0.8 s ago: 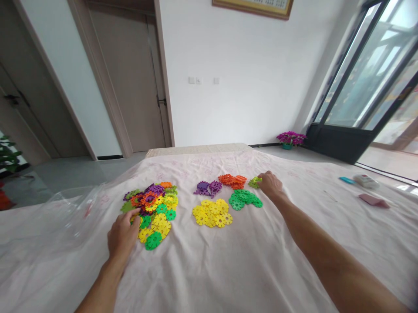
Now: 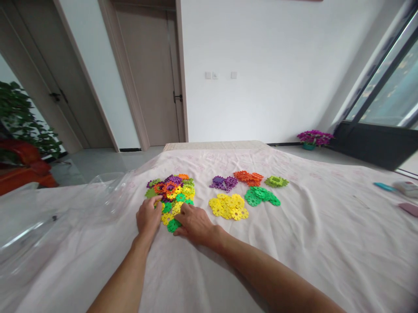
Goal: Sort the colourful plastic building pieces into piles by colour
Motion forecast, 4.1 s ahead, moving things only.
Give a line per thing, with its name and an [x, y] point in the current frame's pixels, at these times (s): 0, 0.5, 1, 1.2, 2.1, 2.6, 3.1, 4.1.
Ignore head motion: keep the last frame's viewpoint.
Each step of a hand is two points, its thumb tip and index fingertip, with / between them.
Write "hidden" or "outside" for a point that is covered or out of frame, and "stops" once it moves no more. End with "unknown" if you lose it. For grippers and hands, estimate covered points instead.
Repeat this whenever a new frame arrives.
green flower disc: [173, 226] [174, 220] [244, 184] hidden hidden hidden hidden hidden
yellow flower disc: hidden hidden [178, 223] [178, 223] [177, 221] [195, 200] [214, 203] hidden
right hand: [173, 236]/[178, 223] [177, 222]/[180, 223] [250, 187]/[245, 187] [262, 187]/[260, 189] [178, 228]/[183, 224] [199, 199]/[194, 196] [220, 190]/[214, 191] [184, 217]/[186, 218]

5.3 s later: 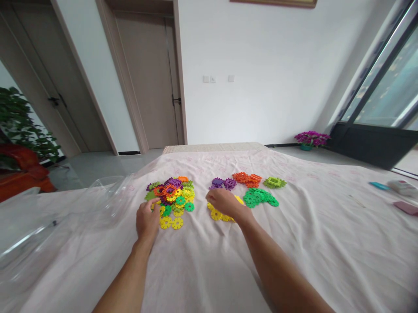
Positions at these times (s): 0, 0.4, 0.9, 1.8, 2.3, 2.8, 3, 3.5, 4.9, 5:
lime green toothed plate: hidden hidden hidden hidden hidden hidden hidden [180, 196] [193, 184] [213, 175]
lime green toothed plate: hidden hidden hidden hidden hidden hidden hidden [180, 209] [181, 220] [181, 220]
left hand: [156, 204]/[159, 199] [157, 202]/[153, 196] [165, 205]/[158, 196] [170, 210]/[163, 199] [155, 192]/[154, 185] unknown

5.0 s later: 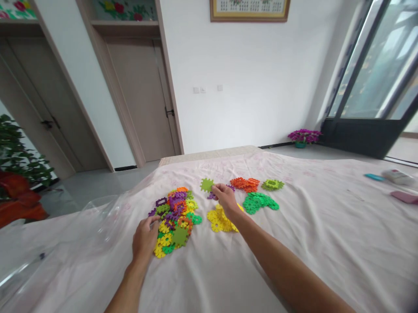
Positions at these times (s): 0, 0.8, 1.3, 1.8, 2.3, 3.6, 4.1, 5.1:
lime green toothed plate: [207, 185] [252, 183] [277, 183] [277, 183] [277, 183] hidden hidden hidden
lime green toothed plate: [180, 236] [180, 236] [180, 236] [180, 236] [181, 238] [276, 183] [285, 186] [285, 186]
orange toothed frame: [185, 224] [185, 224] [185, 224] [185, 224] [185, 224] [185, 224] [185, 224] [189, 214]

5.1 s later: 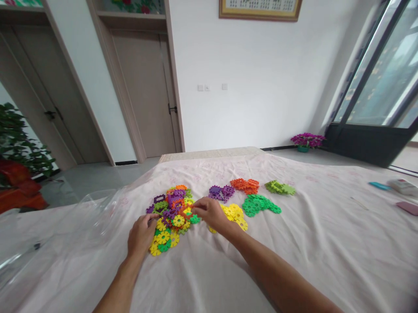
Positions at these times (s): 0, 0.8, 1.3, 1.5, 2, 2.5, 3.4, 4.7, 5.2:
orange toothed frame: [187, 212] [237, 184] hidden hidden hidden hidden hidden hidden hidden
green flower disc: [195, 220] [195, 220] [194, 220] [193, 219] [212, 196] [260, 199] hidden hidden hidden
yellow flower disc: [178, 221] [178, 221] [178, 221] [178, 221] [178, 221] [178, 221] [176, 222] [219, 213] hidden
right hand: [193, 210]/[192, 211] [235, 186]/[234, 181] [193, 228]/[193, 219] [193, 224]/[196, 222] [218, 194]/[219, 201] [265, 193]/[266, 195] [178, 233]/[176, 218] [217, 204]/[219, 209] [181, 227]/[183, 221]

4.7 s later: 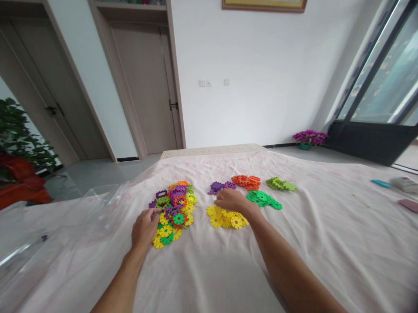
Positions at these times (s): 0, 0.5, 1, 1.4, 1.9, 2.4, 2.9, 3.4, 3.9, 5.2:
green flower disc: [178, 219] [178, 219] [177, 222] [195, 200] [252, 190] hidden hidden hidden hidden hidden
orange toothed plate: [178, 223] [178, 223] [178, 223] [178, 223] [178, 223] [178, 223] [177, 222] [183, 208] [237, 179] hidden
right hand: [218, 200]/[220, 205] [184, 221]/[185, 216] [177, 229]/[174, 222] [197, 200]/[194, 197] [255, 187]/[251, 190] [231, 184]/[228, 186] [180, 232]/[180, 220] [189, 209]/[190, 215] [242, 179]/[241, 187] [190, 222]/[191, 224]

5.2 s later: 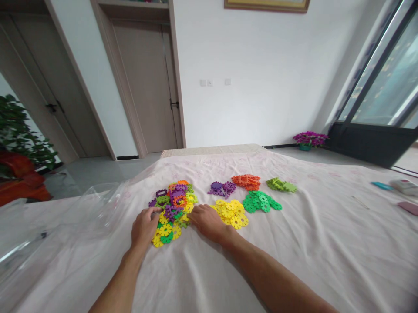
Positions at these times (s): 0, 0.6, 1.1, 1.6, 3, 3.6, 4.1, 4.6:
yellow flower disc: [187, 217] [221, 204] hidden hidden hidden hidden hidden hidden
lime green toothed frame: hidden [185, 221] [185, 221] [183, 221] [193, 211] [190, 214] [205, 198] hidden
purple toothed frame: hidden [175, 213] [175, 213] [175, 213] [175, 213] [174, 211] [166, 202] [171, 201]
left hand: [156, 213]/[160, 210] [157, 212]/[160, 210] [158, 212]/[161, 210] [157, 213]/[160, 210] [157, 213]/[160, 210] [169, 210]/[171, 201] [170, 209]/[168, 211] [167, 209]/[163, 208]
right hand: [190, 221]/[192, 223] [223, 197]/[218, 199] [199, 210]/[197, 210] [185, 226]/[188, 226] [198, 203]/[201, 212] [193, 204]/[197, 214] [210, 190]/[211, 197] unknown

